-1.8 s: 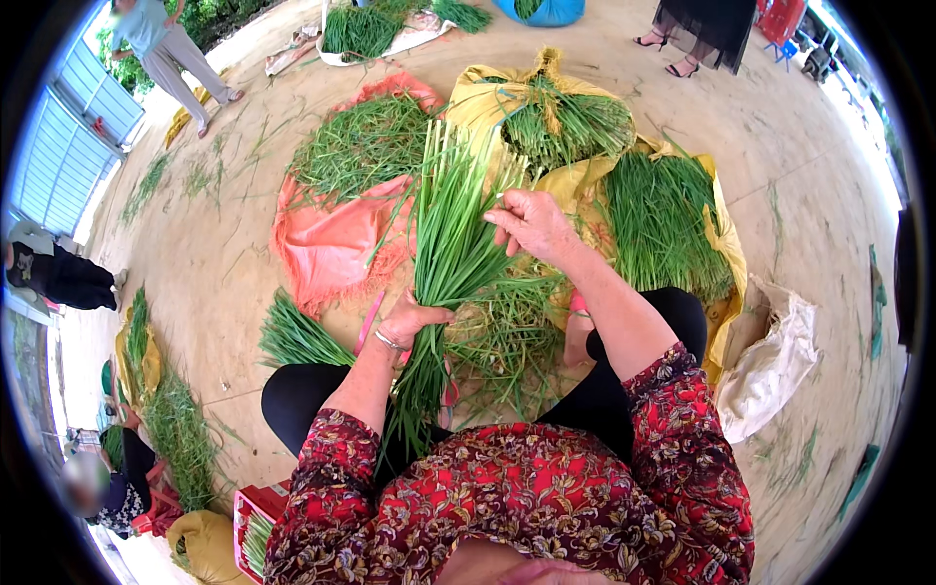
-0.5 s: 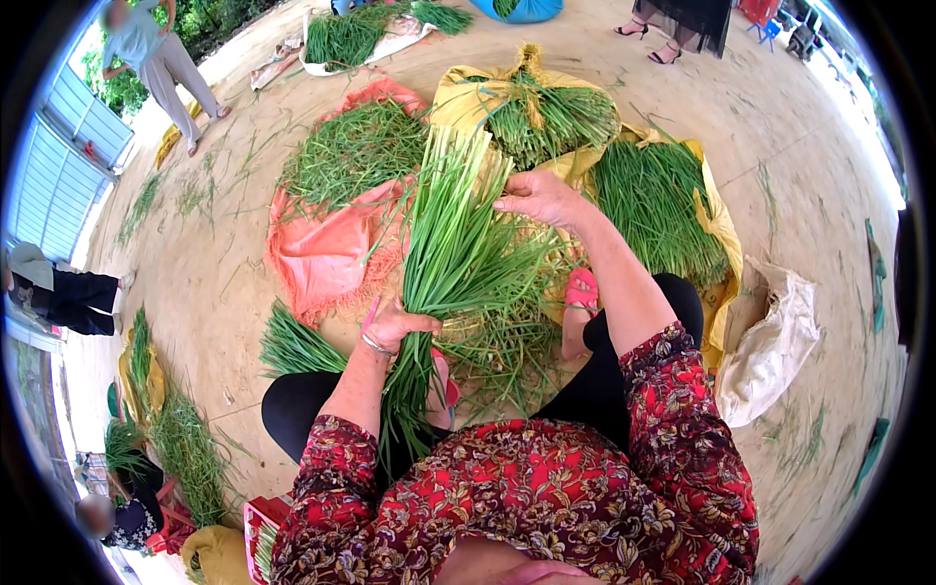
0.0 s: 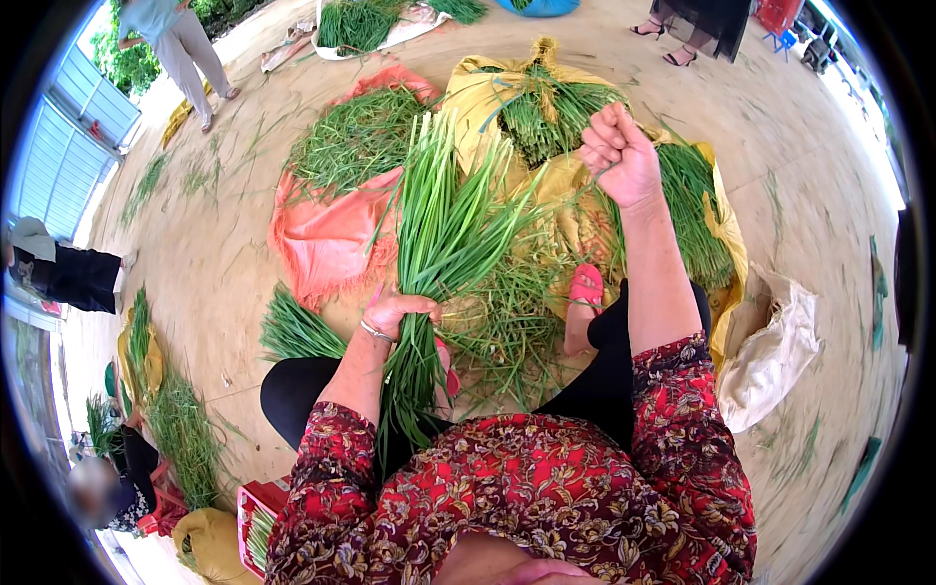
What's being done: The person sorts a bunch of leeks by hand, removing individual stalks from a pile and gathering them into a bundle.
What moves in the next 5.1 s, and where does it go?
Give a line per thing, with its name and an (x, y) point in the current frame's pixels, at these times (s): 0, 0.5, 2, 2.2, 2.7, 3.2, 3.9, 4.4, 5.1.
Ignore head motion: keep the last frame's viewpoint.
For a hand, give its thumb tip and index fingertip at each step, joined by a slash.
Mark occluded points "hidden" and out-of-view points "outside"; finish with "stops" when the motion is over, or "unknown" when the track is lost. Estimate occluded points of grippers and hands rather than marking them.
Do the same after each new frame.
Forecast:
bunch of green leeks: (430, 263) (447, 264) (468, 268) (461, 264) (462, 265) (459, 262) (463, 268) (450, 262) (438, 247)
left hand: (433, 305)/(438, 280) (446, 319)/(451, 286) (450, 327)/(459, 292) (450, 319)/(453, 281) (450, 318)/(450, 273) (446, 310)/(442, 274) (455, 308)/(437, 255) (448, 297)/(427, 254) (419, 283)/(420, 234)
right hand: (615, 104)/(613, 124) (482, 224)/(482, 227) (573, 135)/(572, 137) (560, 139)/(557, 137) (525, 171)/(533, 177) (523, 164)/(518, 166) (505, 183)/(506, 190) (514, 165)/(504, 172) (545, 146)/(536, 152)

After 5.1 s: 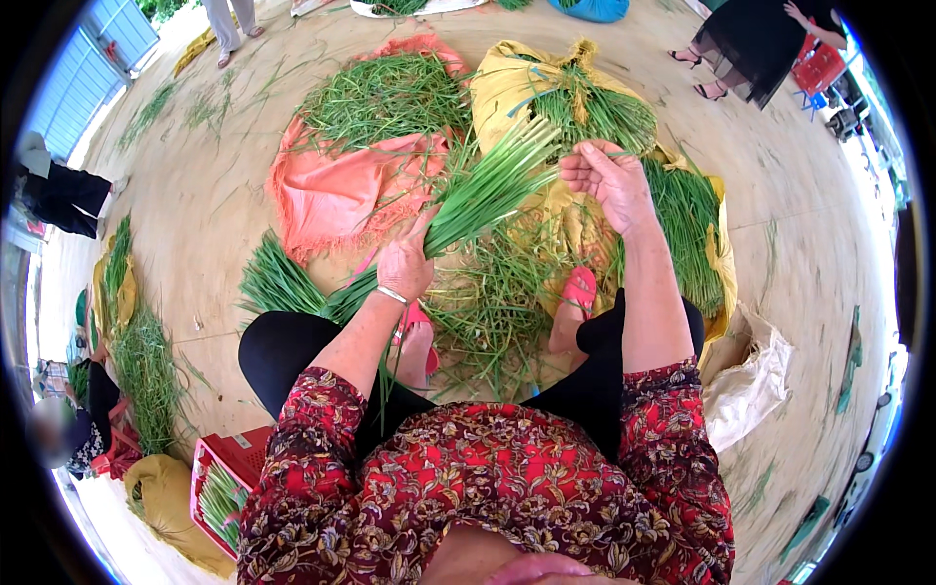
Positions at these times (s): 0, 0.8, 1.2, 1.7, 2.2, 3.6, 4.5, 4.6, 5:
bunch of green leeks: (450, 222) (441, 214) (427, 224) (403, 235) (416, 252) (548, 218) (475, 246) (471, 246) (479, 249)
single green leek leaf: (603, 158) (566, 170) (576, 166) (641, 112) (493, 165) hidden hidden hidden hidden
left hand: (423, 255)/(435, 206) (414, 239)/(433, 191) (412, 235)/(443, 192) (411, 230)/(450, 195) (457, 241)/(496, 214) (518, 261)/(494, 219) (491, 287)/(500, 272) (486, 289)/(501, 267) (491, 304)/(503, 282)
right hand: (584, 145)/(573, 149) (522, 183)/(525, 162) (547, 163)/(542, 166) (592, 120)/(595, 128) (496, 188)/(505, 201) (539, 204)/(527, 202) (507, 209)/(515, 205) (504, 236)/(509, 236) (526, 180)/(524, 167)

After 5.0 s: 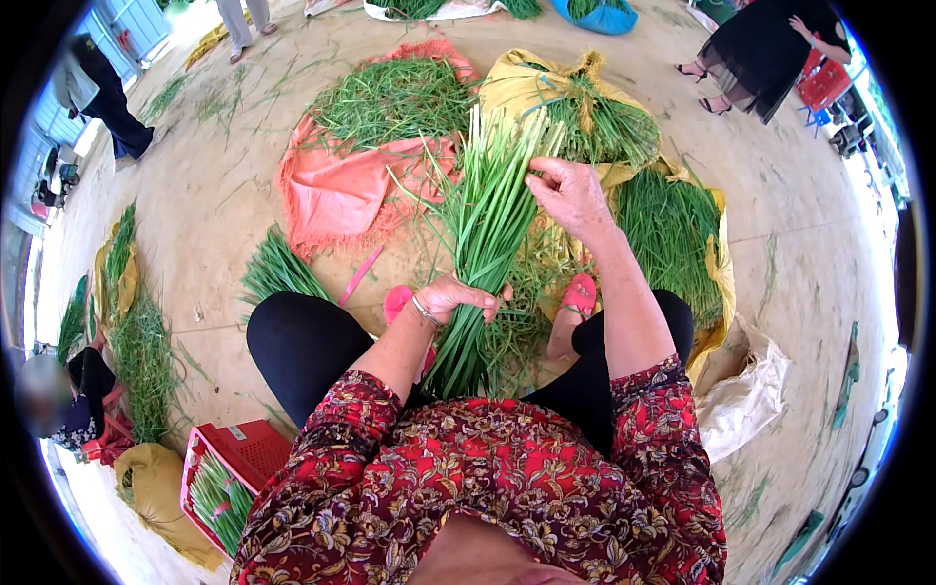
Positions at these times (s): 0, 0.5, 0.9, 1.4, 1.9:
right hand: (533, 183)/(532, 171) (532, 225)/(528, 225) (492, 223)/(497, 214) (530, 251)/(531, 256) (647, 223)/(647, 215)

